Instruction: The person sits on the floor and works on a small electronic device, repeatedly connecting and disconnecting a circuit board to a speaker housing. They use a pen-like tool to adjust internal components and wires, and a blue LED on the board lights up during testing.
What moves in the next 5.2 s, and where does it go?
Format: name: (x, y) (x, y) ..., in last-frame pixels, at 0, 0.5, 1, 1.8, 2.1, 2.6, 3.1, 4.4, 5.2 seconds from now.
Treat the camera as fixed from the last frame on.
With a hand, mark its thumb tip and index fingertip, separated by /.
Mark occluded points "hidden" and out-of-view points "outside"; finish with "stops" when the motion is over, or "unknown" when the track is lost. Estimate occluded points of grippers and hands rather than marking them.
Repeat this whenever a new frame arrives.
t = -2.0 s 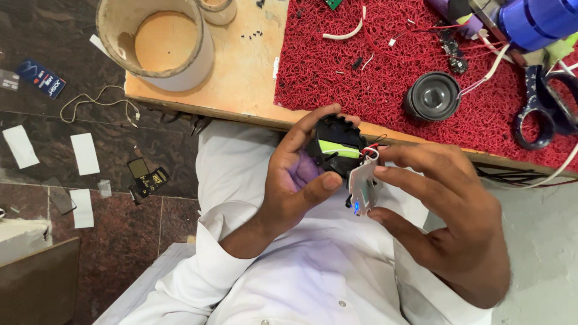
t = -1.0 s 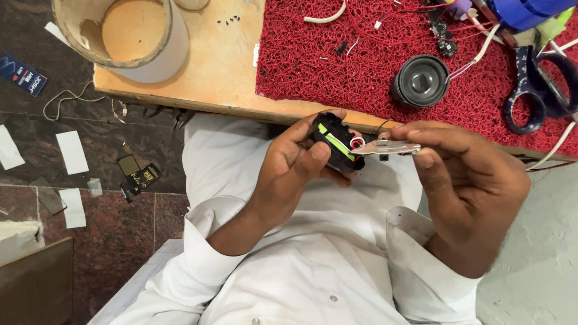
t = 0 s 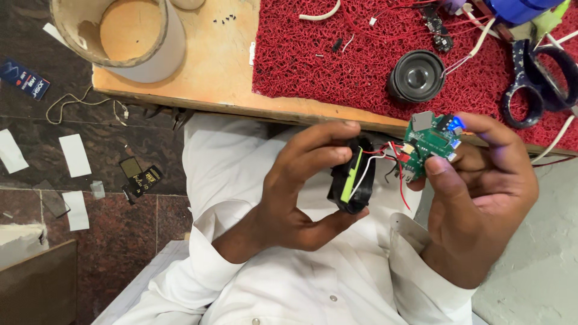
black speaker housing with green battery: (353, 175) (356, 169) (359, 171) (374, 171) (374, 172) (369, 162) (365, 154) (370, 175) (374, 170)
round green circuit board with blue LED: (431, 144) (427, 144) (409, 155) (410, 160) (410, 166) (410, 166) (418, 170) (408, 178) (419, 172)
left hand: (362, 208)/(341, 150) (369, 205)/(341, 139) (375, 211)/(348, 134) (386, 219)/(364, 132) (383, 222)/(363, 135) (366, 203)/(361, 129) (352, 177)/(349, 119) (369, 194)/(366, 145) (378, 214)/(366, 138)
right hand: (435, 160)/(462, 124) (417, 159)/(465, 125) (406, 192)/(439, 140) (430, 192)/(430, 137) (433, 195)/(426, 137) (423, 195)/(424, 137) (436, 200)/(437, 138) (433, 207)/(415, 149) (455, 196)/(429, 137)

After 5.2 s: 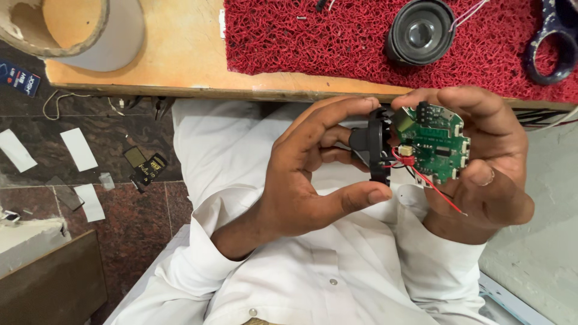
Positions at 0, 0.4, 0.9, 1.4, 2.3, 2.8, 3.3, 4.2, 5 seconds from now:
black speaker housing with green battery: (374, 146) (378, 148) (373, 140) (372, 139) (386, 154) (389, 153) (391, 153) (382, 149) (386, 162)
round green circuit board with blue LED: (431, 144) (437, 129) (439, 124) (428, 122) (430, 139) (421, 145) (422, 150) (433, 145) (420, 159)
left hand: (381, 197)/(364, 108) (385, 200)/(366, 119) (374, 189)/(354, 115) (378, 188)/(356, 119) (382, 197)/(380, 142) (381, 192)/(390, 145) (367, 182)/(395, 156) (378, 184)/(382, 135) (385, 196)/(384, 139)
right hand: (475, 171)/(443, 100) (481, 148)/(442, 100) (482, 130)/(447, 113) (461, 122)/(454, 118) (464, 129)/(462, 113) (451, 134)/(449, 116) (433, 156)/(429, 113) (436, 180)/(448, 99) (401, 201)/(444, 147)

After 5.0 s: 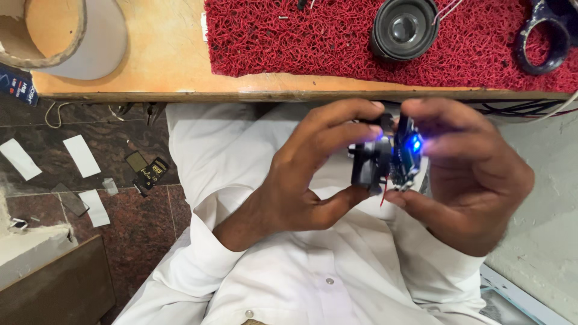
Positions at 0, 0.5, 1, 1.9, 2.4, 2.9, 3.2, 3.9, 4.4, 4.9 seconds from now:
black speaker housing with green battery: (372, 158) (380, 168) (392, 164) (373, 146) (355, 128) (320, 60) outside outside outside outside
round green circuit board with blue LED: (406, 153) (402, 170) (414, 167) (377, 167) (366, 140) (333, 67) (325, 3) outside outside outside
left hand: (374, 192)/(367, 134) (374, 196)/(380, 158) (364, 210)/(388, 163) (365, 187)/(345, 159) (348, 157)/(332, 129) (331, 83)/(305, 43) (300, 17)/outside outside outside unknown
right hand: (389, 197)/(429, 141) (387, 200)/(418, 172) (383, 196)/(421, 179) (364, 167)/(392, 172) (349, 160)/(381, 136) (324, 106)/(347, 47) (309, 62)/outside (341, 53)/outside (370, 32)/outside (412, 21)/outside

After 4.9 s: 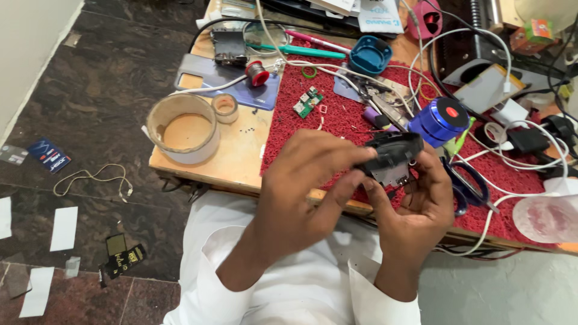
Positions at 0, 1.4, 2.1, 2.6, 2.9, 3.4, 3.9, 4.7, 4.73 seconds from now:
black speaker housing with green battery: (388, 162) (401, 161) (390, 159) (376, 169) (373, 170) (374, 189) (385, 203) (388, 210) (389, 214)
round green circuit board with blue LED: (396, 174) (413, 163) (405, 162) (388, 169) (383, 173) (387, 189) (408, 204) (412, 208) (413, 209)
round black speaker cover: (390, 152) (400, 201) (358, 201) (352, 191) (342, 189) (347, 196) (350, 212) (348, 221) (349, 224)
left hand: (354, 172)/(362, 149) (389, 187)/(393, 156) (362, 201)/(381, 153) (365, 203)/(364, 146) (376, 200)/(366, 140) (370, 199)/(384, 175) (386, 235)/(393, 178) (393, 250)/(380, 182) (394, 254)/(380, 183)
right hand: (367, 180)/(416, 152) (410, 190)/(422, 160) (387, 177)/(413, 155) (386, 187)/(392, 162) (410, 196)/(389, 172) (385, 221)/(407, 187) (394, 230)/(420, 197) (399, 238)/(432, 195) (400, 240)/(434, 197)

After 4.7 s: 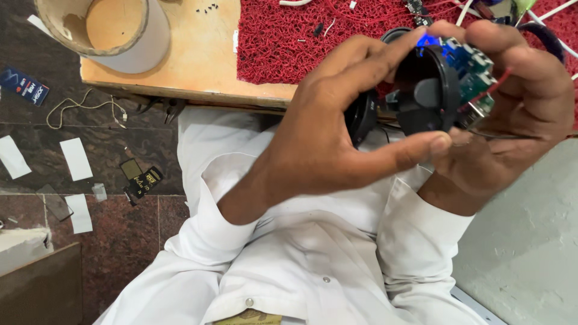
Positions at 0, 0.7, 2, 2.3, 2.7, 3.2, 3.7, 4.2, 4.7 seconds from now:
black speaker housing with green battery: (426, 92) (427, 103) (405, 73) (397, 67) (381, 52) (399, 62) (413, 69) (429, 95) (430, 101)
round green circuit board with blue LED: (467, 79) (469, 84) (445, 66) (437, 60) (423, 44) (447, 58) (462, 69) (470, 77) (458, 83)
round black speaker cover: (361, 117) (364, 126) (356, 97) (350, 88) (345, 97) (365, 105) (371, 109) (372, 111) (368, 116)
left hand: (429, 152)/(414, 42) (429, 166)/(424, 52) (416, 120)/(400, 47) (408, 105)/(398, 48) (387, 75)/(394, 38) (402, 84)/(423, 32) (412, 101)/(433, 46) (427, 148)/(443, 50) (414, 158)/(447, 56)
right hand: (438, 132)/(511, 51) (443, 131)/(518, 64) (454, 100)/(478, 48) (429, 92)/(456, 93) (409, 115)/(435, 112) (500, 87)/(520, 74) (447, 112)/(505, 51) (449, 119)/(501, 65) (436, 110)/(484, 57)

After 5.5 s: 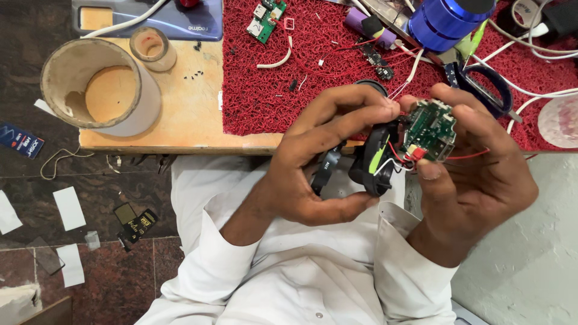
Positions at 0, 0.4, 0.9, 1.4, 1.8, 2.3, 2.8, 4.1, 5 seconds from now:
black speaker housing with green battery: (374, 159) (373, 165) (371, 156) (366, 141) (312, 104) (266, 79) (264, 77) (255, 53) (205, 61)
round green circuit board with blue LED: (429, 132) (422, 139) (422, 132) (409, 121) (350, 109) (285, 117) (274, 125) (276, 87) (235, 83)
round black speaker cover: (326, 171) (330, 177) (326, 166) (321, 155) (284, 140) (245, 123) (248, 119) (251, 97) (211, 105)
left hand: (374, 200)/(384, 119) (377, 203)/(387, 125) (367, 200)/(378, 116) (357, 188)/(366, 100) (285, 130)/(307, 81) (231, 84)/(267, 49) (236, 72)/(275, 44) (244, 68)/(258, 15) (178, 72)/(204, 21)
right hand: (422, 158)/(457, 115) (412, 164)/(457, 128) (415, 160)/(460, 118) (408, 137)/(448, 98) (363, 130)/(395, 82) (311, 100)/(285, 69) (300, 77)/(266, 52) (478, 36)/(482, 16) outside

